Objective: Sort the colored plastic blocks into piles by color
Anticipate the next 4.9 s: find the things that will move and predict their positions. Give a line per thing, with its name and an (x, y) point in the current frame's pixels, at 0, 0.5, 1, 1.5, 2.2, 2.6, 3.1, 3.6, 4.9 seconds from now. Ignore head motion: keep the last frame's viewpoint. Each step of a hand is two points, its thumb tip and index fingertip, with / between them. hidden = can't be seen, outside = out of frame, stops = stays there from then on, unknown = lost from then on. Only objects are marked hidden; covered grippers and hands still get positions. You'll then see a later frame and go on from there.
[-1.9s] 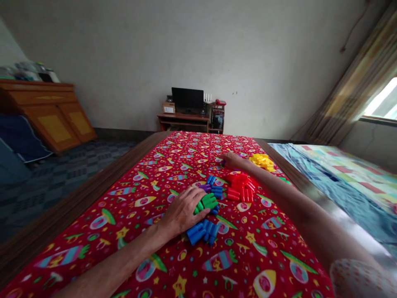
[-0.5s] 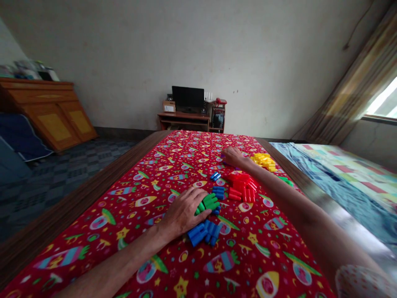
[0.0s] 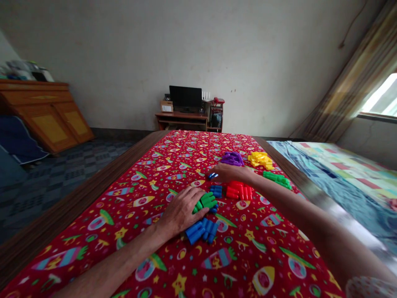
blue plastic block: (212, 175) (238, 183) (278, 207) (286, 209) (296, 212) stops
green plastic block: (208, 200) (208, 200) (208, 200) (208, 200) (235, 173) (272, 177) hidden hidden hidden
green plastic block: (197, 207) (197, 207) (197, 207) (197, 207) (198, 206) (197, 207) (209, 199) (278, 165) (271, 175)
left hand: (209, 208)/(207, 195) (210, 208)/(206, 195) (208, 207)/(206, 195) (209, 208)/(208, 195) (209, 211)/(204, 202) (205, 205)/(204, 199) (205, 195)/(202, 183) (197, 216)/(197, 186) (198, 195)/(203, 191)
right hand: (212, 177)/(209, 176) (234, 186)/(234, 181) (276, 210)/(271, 205) (266, 205)/(261, 204) (235, 180)/(238, 181) (275, 173)/(277, 178) (221, 202)/(221, 203) (282, 167)/(278, 165) (274, 169)/(276, 178)

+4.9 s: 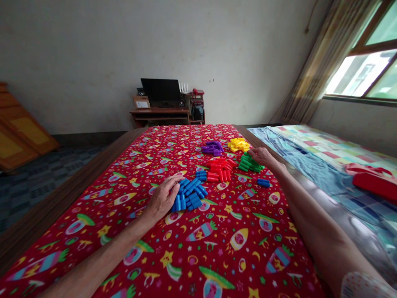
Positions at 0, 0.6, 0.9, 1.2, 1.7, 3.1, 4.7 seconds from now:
right hand: (249, 152)/(252, 160) (243, 155)/(242, 154) (242, 159)/(240, 152) (230, 157)/(227, 152) unknown

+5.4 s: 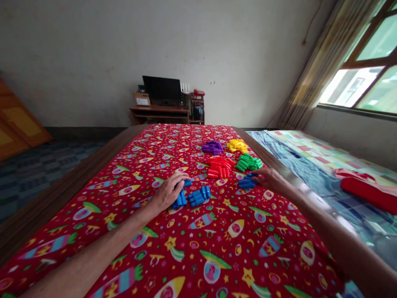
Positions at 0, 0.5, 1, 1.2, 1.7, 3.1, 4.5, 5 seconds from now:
blue plastic block: (187, 183) (186, 184) (206, 176) (251, 176) (257, 183) hidden hidden hidden
blue plastic block: (179, 200) (179, 200) (179, 200) (179, 200) (180, 200) (193, 181) hidden hidden
blue plastic block: (195, 199) (195, 199) (195, 199) (195, 199) (195, 199) (195, 199) hidden (249, 181)
left hand: (184, 181)/(190, 182) (183, 178)/(186, 171) (183, 178)/(187, 174) (184, 179)/(187, 175) (182, 187)/(184, 183) (196, 184)/(196, 172) (207, 197)/(200, 173) (197, 191)/(202, 183)
right hand: (254, 177)/(250, 177) (218, 180)/(216, 182) (205, 183)/(202, 179) (248, 181)/(242, 177) (254, 185)/(248, 181) (231, 172)/(228, 171) (208, 205)/(197, 197) (254, 185)/(253, 185)

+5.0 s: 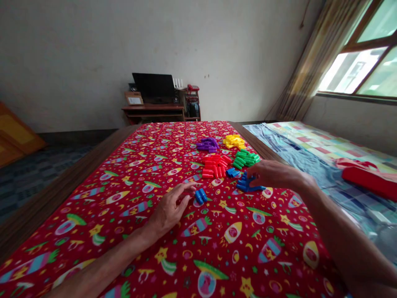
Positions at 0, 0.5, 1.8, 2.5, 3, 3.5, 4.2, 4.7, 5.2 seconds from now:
blue plastic block: (201, 196) (201, 196) (199, 194) (248, 175) hidden hidden hidden hidden hidden
left hand: (190, 195)/(196, 185) (187, 195)/(193, 184) (186, 192)/(194, 188) (186, 193)/(194, 194) (184, 192)/(192, 191) (184, 192)/(193, 193) stops
right hand: (251, 184)/(251, 184) (232, 173)/(231, 173) (201, 209)/(192, 201) (252, 178)/(244, 172) (261, 143)/(259, 152) (232, 159)/(225, 158) (236, 156)/(226, 151) unknown

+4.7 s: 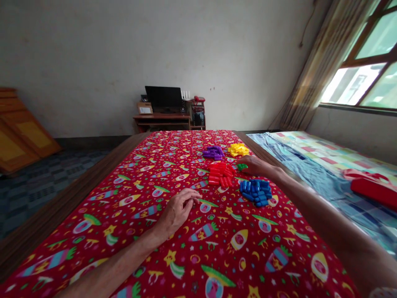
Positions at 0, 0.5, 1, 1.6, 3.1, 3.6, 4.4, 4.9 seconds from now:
pile of purple blocks: (213, 153) (213, 153) (213, 153) (213, 153) (213, 153) (191, 162) (161, 181) (165, 187)
pile of yellow blocks: (239, 150) (239, 150) (239, 150) (239, 150) (234, 150) (203, 159) (188, 183) (191, 186)
pile of red blocks: (221, 175) (221, 175) (221, 175) (221, 175) (221, 175) (217, 179) (219, 184) (219, 182)
pile of green blocks: hidden (250, 168) (249, 168) (251, 169) (251, 169) (235, 173) (237, 179) (233, 171)
left hand: (193, 198)/(201, 200) (193, 198)/(201, 200) (193, 198)/(202, 201) (180, 188)/(186, 190) (156, 178)/(157, 179) (155, 179)/(158, 180) (146, 172)/(148, 166) (153, 170)/(151, 164)

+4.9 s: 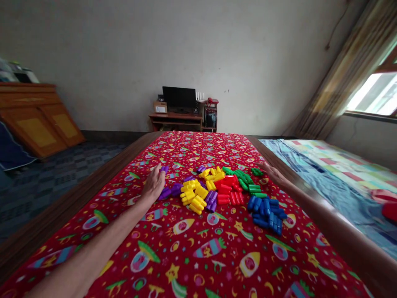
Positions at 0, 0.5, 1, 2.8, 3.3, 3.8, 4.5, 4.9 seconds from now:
pile of yellow blocks: (198, 191) (189, 195) (186, 198) (147, 222) (146, 210) hidden hidden hidden
pile of red blocks: (229, 190) (211, 193) (211, 195) (176, 220) hidden hidden hidden hidden
pile of green blocks: (244, 180) (220, 181) (224, 187) hidden hidden hidden hidden hidden
pile of blue blocks: (267, 213) (255, 215) (254, 215) (184, 194) hidden hidden hidden hidden
heap of mixed colored blocks: hidden hidden hidden hidden (170, 201) (165, 204) (145, 199) (141, 199)
left hand: (163, 171)/(162, 164) (183, 169)/(186, 166) (168, 229)/(169, 187) (165, 190)/(167, 170) (197, 238)/(199, 224) (160, 179)/(164, 169) (151, 216)/(156, 192) (176, 243)/(189, 221)
right hand: (263, 162)/(253, 165) (210, 160)/(197, 169) (273, 238)/(264, 198) (176, 170)/(173, 163) (181, 169)/(183, 171) (201, 199)/(194, 179) (156, 187)/(157, 171) (203, 181)/(198, 179)

